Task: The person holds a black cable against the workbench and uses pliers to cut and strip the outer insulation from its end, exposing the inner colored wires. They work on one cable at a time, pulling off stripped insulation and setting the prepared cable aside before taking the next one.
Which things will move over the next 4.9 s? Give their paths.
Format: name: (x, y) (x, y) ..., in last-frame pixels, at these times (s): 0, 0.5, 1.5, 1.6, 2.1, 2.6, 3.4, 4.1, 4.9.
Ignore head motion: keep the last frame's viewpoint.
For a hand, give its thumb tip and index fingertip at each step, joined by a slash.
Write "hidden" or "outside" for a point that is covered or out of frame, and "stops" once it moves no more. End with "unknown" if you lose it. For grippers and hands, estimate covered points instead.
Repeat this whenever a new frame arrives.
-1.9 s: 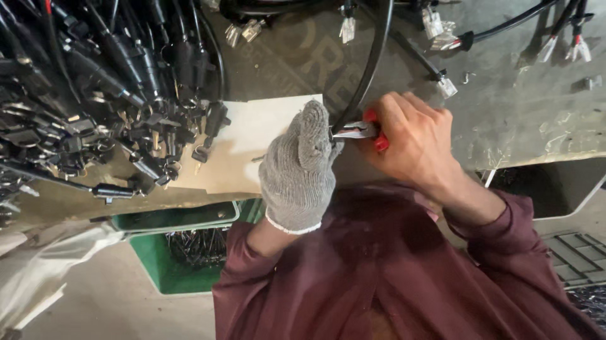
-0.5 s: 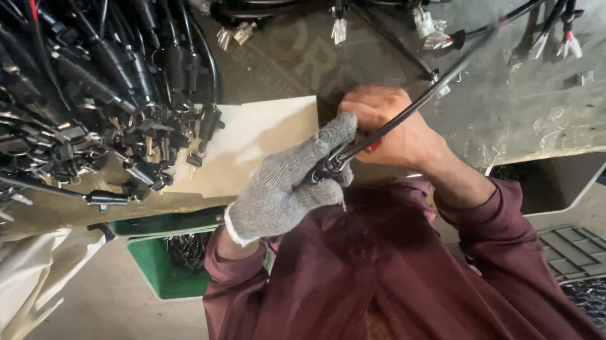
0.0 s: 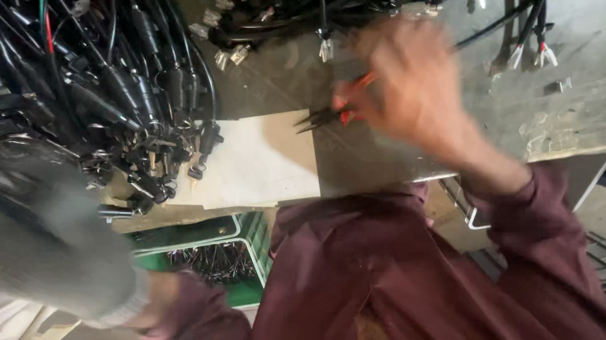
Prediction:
red and yellow needle-nose pliers: (343, 109) (355, 101) stops
black cable with key switch: hidden (426, 81) (299, 154) (281, 148) (408, 177) (307, 169) (190, 159) (263, 93) (332, 88)
left hand: (63, 186)/outside (349, 135)/(323, 84) (262, 156)/(267, 128) (267, 160)/(278, 132) (389, 199)/(399, 171) (322, 163)/(337, 146) (322, 167)/(299, 144) (326, 154)/(313, 127) (345, 148)/(334, 105)
right hand: (341, 85)/(366, 42) outside (314, 159)/(318, 147) (315, 159)/(320, 146) (567, 97)/(513, 122) (590, 27)/(548, 4) (345, 157)/(335, 127) (335, 153)/(332, 124) (348, 144)/(336, 138)

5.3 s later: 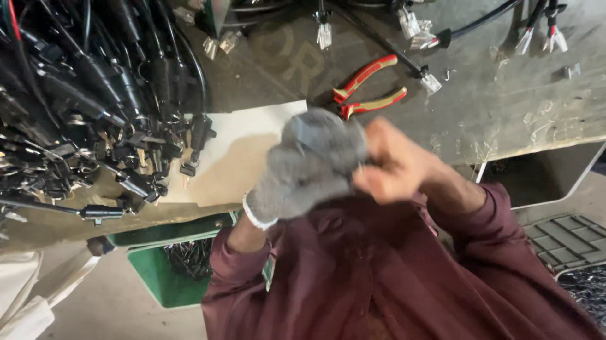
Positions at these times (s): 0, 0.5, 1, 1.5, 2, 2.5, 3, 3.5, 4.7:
red and yellow needle-nose pliers: (356, 93) (356, 93) (356, 93) (356, 93) (341, 104) (352, 144) (338, 151) (342, 148) (355, 157)
black cable with key switch: (299, 132) (348, 64) (349, 149) (391, 92) (319, 102) (373, 120) (377, 137) (357, 95) (403, 141)
left hand: (349, 186)/(356, 159) (354, 152)/(353, 117) (338, 186)/(328, 130) (311, 165)/(315, 128) (282, 166)/(291, 144) (297, 180)/(300, 143) (301, 178)/(290, 131) (329, 172)/(302, 133) (333, 198)/(325, 145)
right hand: (359, 178)/(348, 173) (363, 140)/(356, 106) (355, 132)/(346, 128) (347, 135)/(337, 134) (331, 131)/(350, 73) (341, 151)/(334, 132) (314, 144)/(356, 134) (315, 144)/(338, 130) (313, 164)/(340, 146)

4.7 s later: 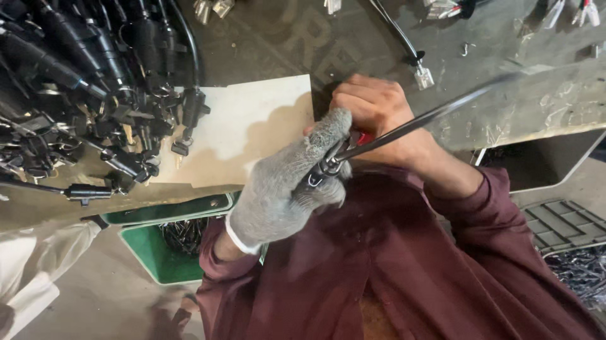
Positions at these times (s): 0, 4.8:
red and yellow needle-nose pliers: (361, 139) (369, 86)
left hand: (336, 183)/(332, 124) (343, 132)/(342, 98)

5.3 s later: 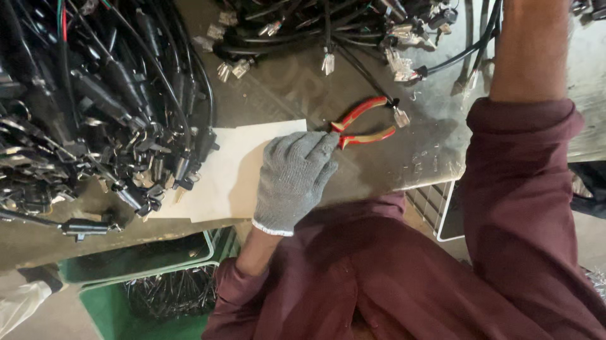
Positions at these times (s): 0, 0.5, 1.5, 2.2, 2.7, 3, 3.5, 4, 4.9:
black cable with key switch: hidden hidden hidden hidden hidden (415, 106) (296, 177) (402, 207) (250, 173)
left hand: (335, 165)/(334, 135) (363, 182)/(368, 154) (447, 317)/(480, 274) (410, 185)/(417, 135) (421, 153)/(386, 106) (388, 190)/(379, 159) (325, 174)/(317, 157) (411, 231)/(417, 226) (321, 171)/(309, 145)

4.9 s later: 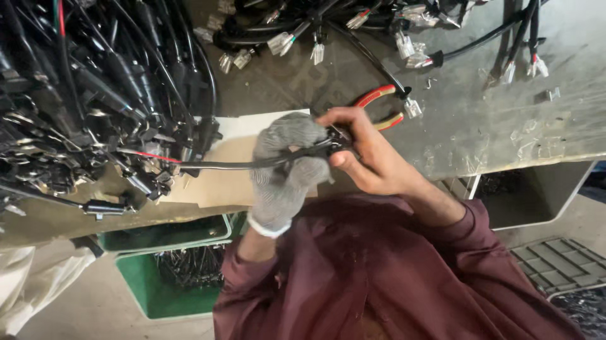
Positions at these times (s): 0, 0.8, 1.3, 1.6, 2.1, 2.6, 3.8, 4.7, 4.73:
red and yellow needle-nose pliers: (375, 104) (375, 104) (375, 104) (375, 104) (375, 104) (388, 106) (334, 157) (339, 158) (322, 145)
black cable with key switch: (248, 164) (226, 120) (226, 141) (240, 244) (238, 69) (332, 95) (329, 101) (340, 143) (360, 144)
left hand: (320, 164)/(309, 137) (322, 153)/(295, 121) (334, 156)/(336, 121) (341, 200)/(344, 173) (312, 149)/(314, 129) (307, 177)/(316, 162) (313, 176)/(280, 149) (318, 192)/(302, 144) (325, 203)/(315, 150)
right hand: (336, 156)/(330, 124) (335, 152)/(329, 126) (332, 151)/(328, 151) (343, 197)/(327, 202) (322, 172)/(330, 123) (366, 136)/(379, 97) (319, 152)/(335, 135) (315, 157)/(326, 141) (313, 159)/(326, 144)

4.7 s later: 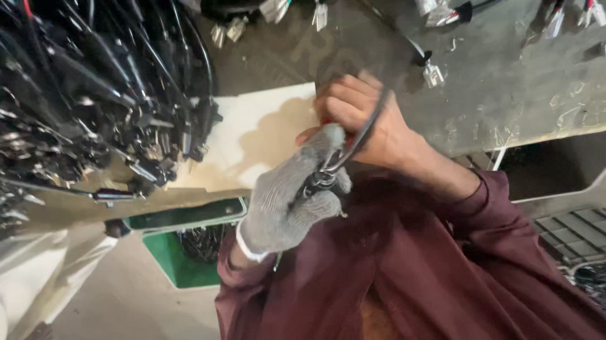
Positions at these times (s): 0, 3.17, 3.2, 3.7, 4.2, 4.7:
red and yellow needle-nose pliers: (329, 124) (379, 83) stops
black cable with key switch: hidden hidden hidden (374, 36) (281, 192) (254, 161)
left hand: (334, 187)/(320, 130) (366, 146)/(367, 107) (364, 146)/(365, 108) (387, 158)/(364, 104) (318, 129)/(329, 122) (246, 174)/(284, 168)

